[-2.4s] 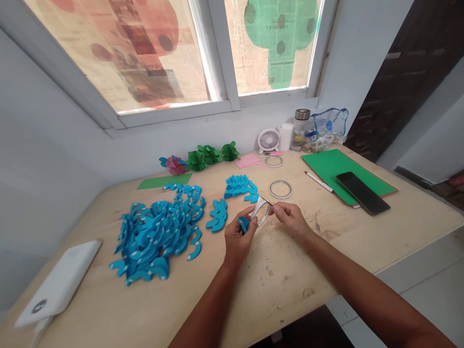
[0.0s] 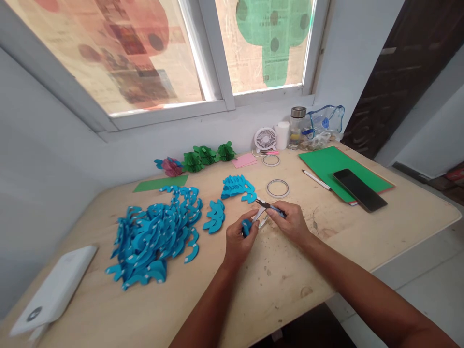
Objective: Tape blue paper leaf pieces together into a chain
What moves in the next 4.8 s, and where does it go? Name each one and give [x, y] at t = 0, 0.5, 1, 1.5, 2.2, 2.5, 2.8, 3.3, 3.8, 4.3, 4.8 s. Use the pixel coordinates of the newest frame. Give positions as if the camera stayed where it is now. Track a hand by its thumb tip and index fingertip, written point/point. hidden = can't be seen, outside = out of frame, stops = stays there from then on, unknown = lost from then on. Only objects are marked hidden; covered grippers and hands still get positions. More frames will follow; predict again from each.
blue paper leaf pieces: [246, 227] [243, 226] [242, 227] [244, 226] [244, 226] [240, 225] [240, 225] [241, 225] [241, 225] [254, 228] [230, 217]
thin white tape roll: [261, 217] [258, 217] [257, 216] [257, 216] [258, 216] [255, 215] [255, 215] [256, 215] [256, 215] [269, 215] [280, 229]
left hand: [257, 224]/[256, 213] [255, 222]/[252, 210] [253, 222]/[251, 210] [254, 222]/[252, 208] [255, 222]/[254, 213] [251, 221]/[249, 209] [252, 221]/[249, 209] [252, 220]/[248, 207] [253, 221]/[250, 210] [265, 226]/[263, 209] [243, 212]/[244, 208]
right hand: [268, 211]/[269, 215] [265, 214]/[268, 217] [266, 214]/[268, 217] [266, 214]/[268, 218] [267, 212]/[271, 219] [265, 213]/[269, 216] [264, 215]/[268, 218] [264, 215]/[268, 219] [266, 212]/[272, 219] [271, 208]/[274, 207] [264, 219]/[268, 214]

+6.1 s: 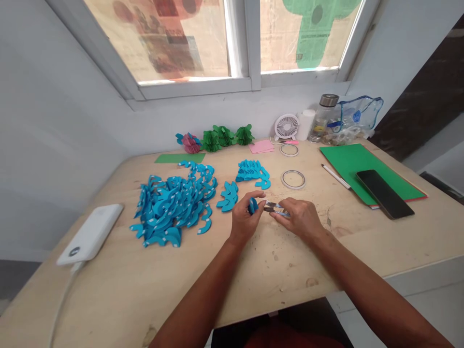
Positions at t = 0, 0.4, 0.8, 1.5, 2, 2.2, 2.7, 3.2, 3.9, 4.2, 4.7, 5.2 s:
blue paper leaf pieces: [252, 206] [262, 209] [253, 204] [255, 204] [254, 204] [251, 201] [251, 202] [251, 202] [254, 202] stops
thread snips with gray-blue handle: [276, 209] [278, 210] [276, 209] [303, 190] [299, 189] [305, 194] stops
thin white tape roll: hidden hidden hidden [295, 219] [295, 219] [295, 220] [312, 186] [320, 186] stops
right hand: [273, 213]/[281, 211] [273, 214]/[280, 212] [274, 213]/[282, 211] [299, 192]/[307, 197] [295, 197]/[296, 199] [293, 207]/[291, 209] [326, 185]/[324, 186] [336, 185]/[335, 184] [273, 206]/[271, 205] [272, 207]/[273, 210] [264, 200]/[266, 203] [260, 200]/[258, 203]

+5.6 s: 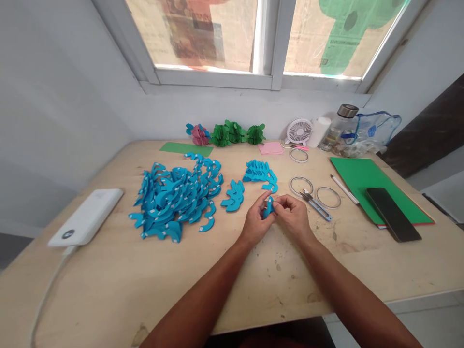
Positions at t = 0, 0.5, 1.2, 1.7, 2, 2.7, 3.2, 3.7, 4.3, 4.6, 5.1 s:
blue paper leaf pieces: [268, 207] [267, 214] [268, 216] [267, 218] [266, 219] [265, 218] [265, 220] [265, 220] [267, 219] stops
left hand: [277, 213]/[272, 192] [271, 206]/[263, 189] [272, 206]/[263, 190] [273, 207]/[265, 190] [271, 207]/[264, 190] [269, 206]/[263, 189] [271, 208]/[267, 190] [270, 208]/[268, 192] [271, 209]/[266, 189] [271, 208]/[265, 189] [271, 205]/[264, 189]

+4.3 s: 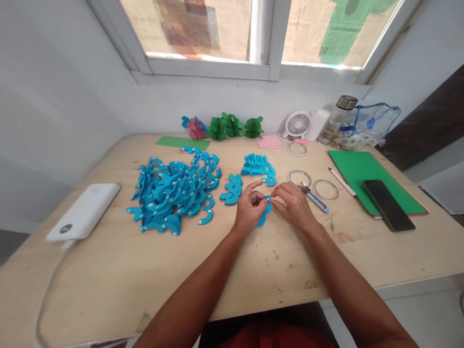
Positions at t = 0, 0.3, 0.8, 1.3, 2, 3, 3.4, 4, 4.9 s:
blue paper leaf pieces: [265, 211] [265, 210] [266, 208] [271, 206] [275, 208] [264, 197] stops
left hand: [269, 201]/[264, 182] [269, 201]/[263, 182] [269, 197]/[262, 181] [274, 200]/[266, 183] [279, 207]/[277, 190] [266, 194]/[257, 181] [269, 197]/[269, 194] [267, 196]/[267, 197] [271, 199]/[270, 198]
right hand: [270, 202]/[271, 200] [270, 201]/[274, 203] [273, 197]/[272, 200] [275, 196]/[278, 198] [279, 190]/[279, 191] [267, 202]/[268, 204] [271, 200]/[271, 201] [273, 198]/[273, 200] [274, 200]/[275, 202]

